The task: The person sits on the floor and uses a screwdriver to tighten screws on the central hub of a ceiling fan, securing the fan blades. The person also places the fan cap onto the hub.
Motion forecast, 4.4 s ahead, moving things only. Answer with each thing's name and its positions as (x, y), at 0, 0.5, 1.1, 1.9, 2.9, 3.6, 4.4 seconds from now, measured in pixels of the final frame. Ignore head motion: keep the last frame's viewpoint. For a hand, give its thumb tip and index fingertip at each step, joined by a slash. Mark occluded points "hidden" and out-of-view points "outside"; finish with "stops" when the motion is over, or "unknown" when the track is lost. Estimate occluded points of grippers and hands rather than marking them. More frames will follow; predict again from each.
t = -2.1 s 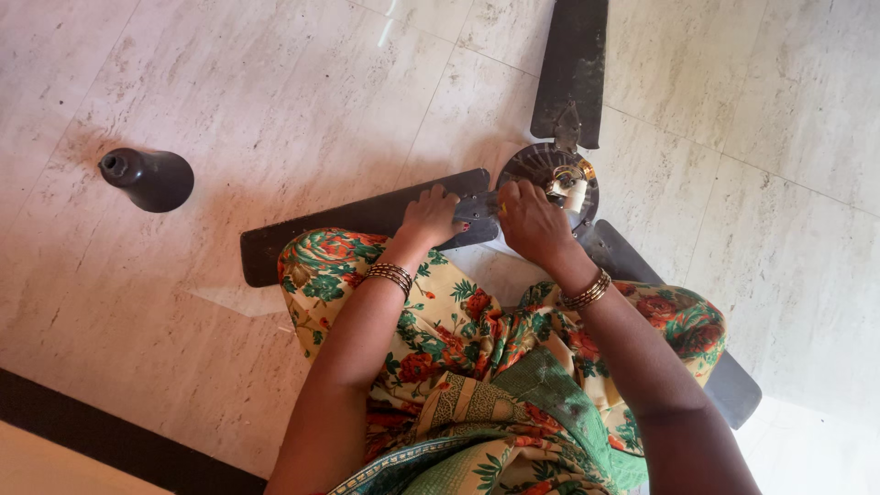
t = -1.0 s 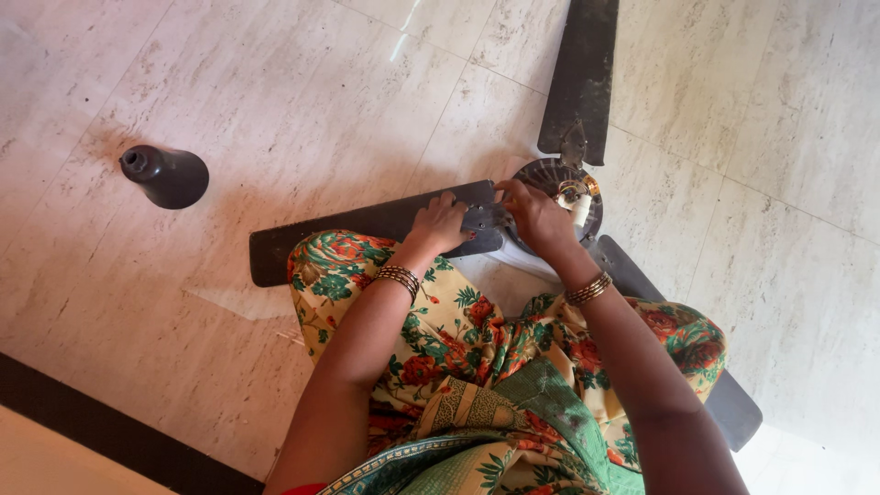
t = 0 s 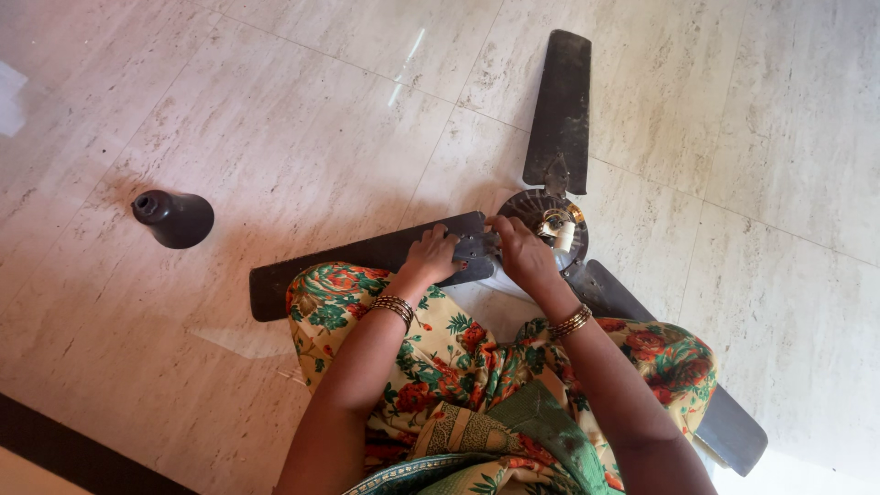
left hand: (464, 268)/(455, 240) (464, 268)/(455, 240) (460, 273)/(457, 219) (448, 284)/(462, 219) (443, 272)/(471, 223) (456, 270)/(469, 221) (473, 319)/(468, 291)
right hand: (500, 240)/(491, 221) (499, 236)/(506, 227) (495, 239)/(511, 230) (491, 238)/(500, 218) (496, 240)/(508, 225) (508, 236)/(515, 231) (517, 241)/(514, 224)

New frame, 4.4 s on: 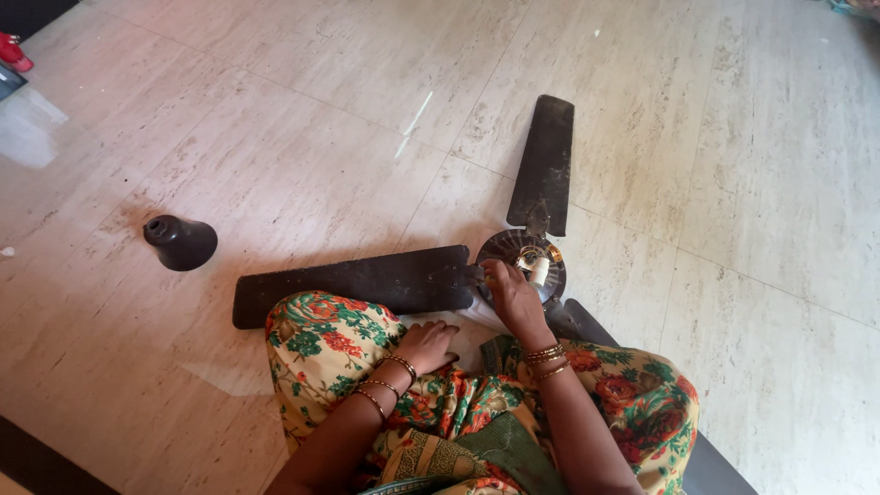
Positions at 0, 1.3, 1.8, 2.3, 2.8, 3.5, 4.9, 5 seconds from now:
small yellow-handled screwdriver: (487, 275) (505, 263) (491, 266) (469, 265) (484, 252) (480, 261) (487, 263) (490, 262)
right hand: (491, 281)/(488, 265) (509, 266)/(513, 256) (497, 269)/(497, 256) (473, 272)/(469, 256) (479, 250)/(488, 240) (475, 269)/(475, 239) (490, 262)/(486, 239) (490, 264)/(490, 234)

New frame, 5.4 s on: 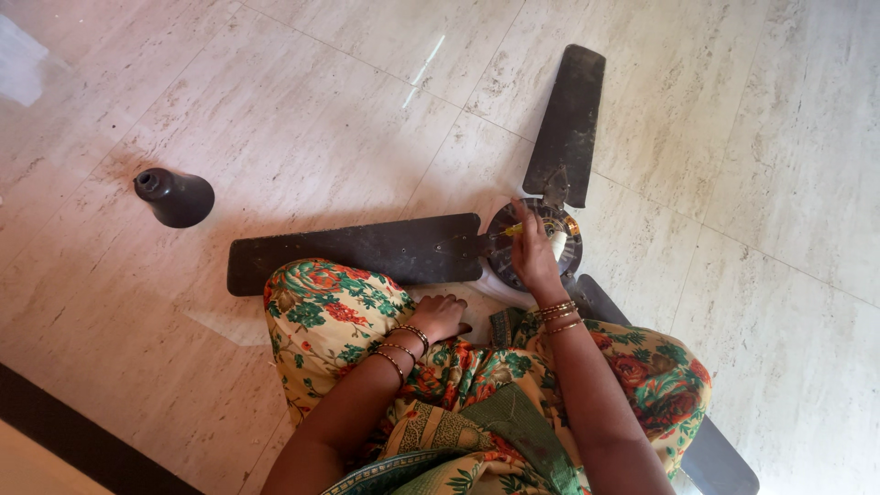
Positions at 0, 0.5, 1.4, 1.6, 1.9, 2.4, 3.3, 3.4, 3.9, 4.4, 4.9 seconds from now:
right hand: (516, 230)/(518, 196) (507, 238)/(495, 206) (492, 238)/(498, 217) (505, 239)/(503, 215) (501, 237)/(497, 221) (496, 231)/(507, 220) (505, 231)/(517, 224) (507, 230)/(518, 224) (510, 232)/(519, 225) (514, 239)/(513, 214) (515, 240)/(509, 217)

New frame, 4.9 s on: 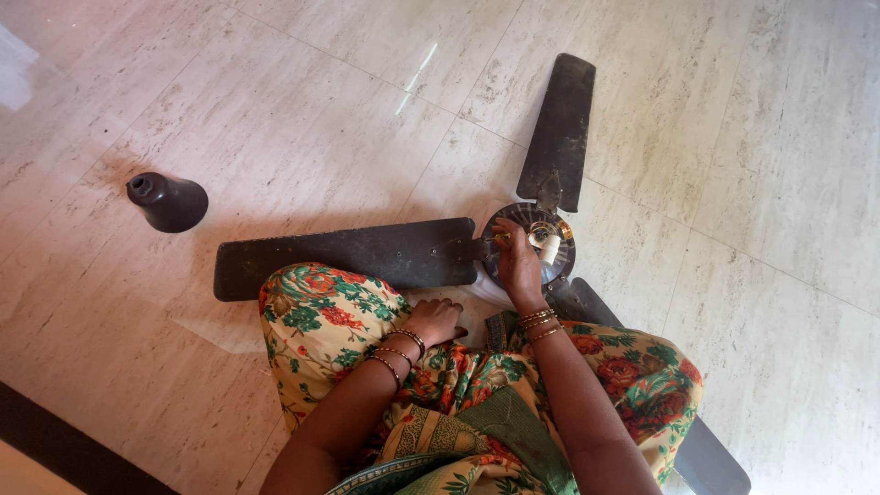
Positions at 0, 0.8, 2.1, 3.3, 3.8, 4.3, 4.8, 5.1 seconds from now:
small yellow-handled screwdriver: (503, 237) (507, 235) (509, 235) (530, 251) (512, 258) stops
right hand: (507, 244)/(501, 220) (502, 241)/(505, 218) (501, 239)/(510, 217) (525, 248)/(536, 237) (507, 259)/(514, 251) (507, 257)/(518, 249) (510, 262)/(520, 242) (512, 262)/(521, 242)

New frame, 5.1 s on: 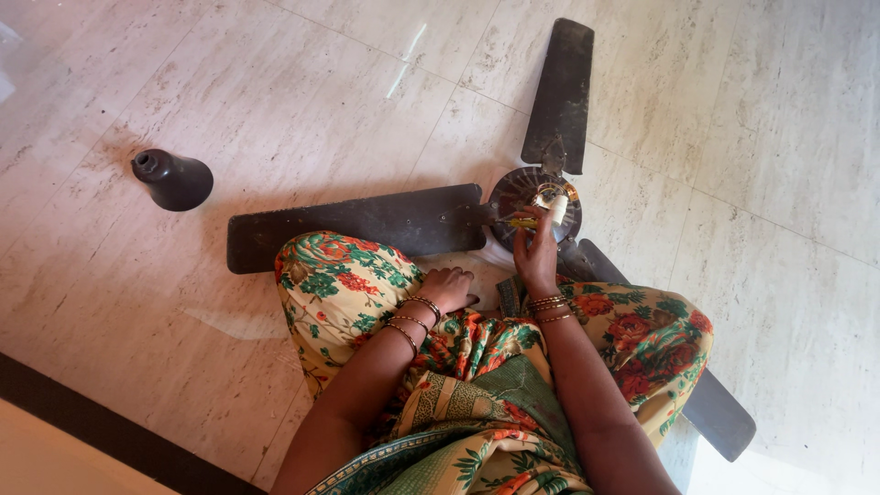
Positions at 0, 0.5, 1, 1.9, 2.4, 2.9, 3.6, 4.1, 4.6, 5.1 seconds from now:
small yellow-handled screwdriver: (521, 221) (522, 222) (523, 222) (509, 231) (490, 265) (494, 270) (529, 277) (553, 282) (585, 198) (565, 182)
left hand: (478, 300)/(463, 284) (478, 301)/(465, 283) (480, 300)/(464, 282) (478, 301)/(466, 282) (488, 324)/(481, 307) (490, 315)/(488, 313) (510, 343)/(513, 345) (505, 343)/(509, 324) (477, 253)/(478, 232) (470, 247)/(465, 207)
right hand: (521, 228)/(529, 206) (522, 226)/(529, 205) (522, 226)/(529, 209) (496, 237)/(511, 226) (482, 270)/(488, 258) (492, 274)/(490, 262) (518, 277)/(529, 264) (546, 281)/(562, 267) (588, 199)/(597, 190) (566, 182)/(571, 170)

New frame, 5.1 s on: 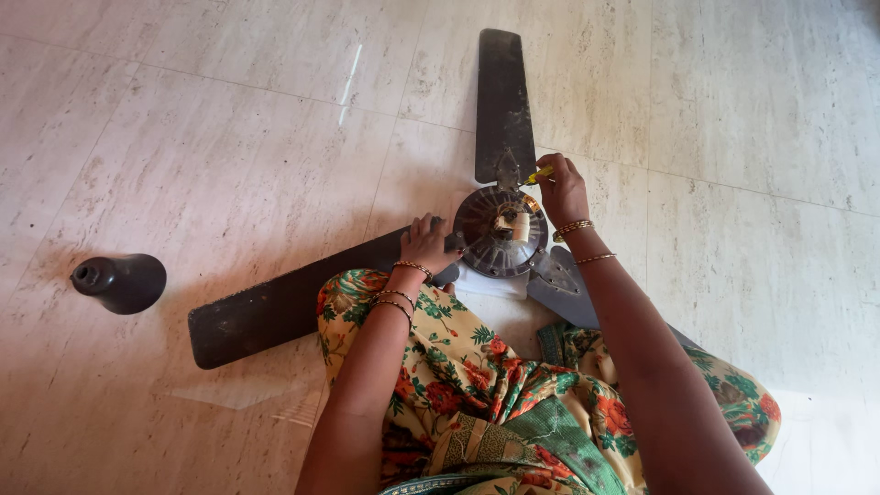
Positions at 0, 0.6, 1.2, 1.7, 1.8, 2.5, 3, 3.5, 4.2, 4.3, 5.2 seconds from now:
small yellow-handled screwdriver: (539, 176) (537, 174) (533, 176) (522, 168) (524, 169) (524, 181) (530, 184) (524, 188) (508, 176) stops
right hand: (540, 176)/(542, 164) (541, 173)/(541, 160) (530, 173)/(545, 170) (512, 172)/(530, 160) (510, 172)/(535, 164) (525, 173)/(528, 163) (529, 172)/(549, 179) (526, 182)/(543, 188) (519, 173)/(511, 172) (514, 174)/(517, 173) (507, 186)/(513, 170)

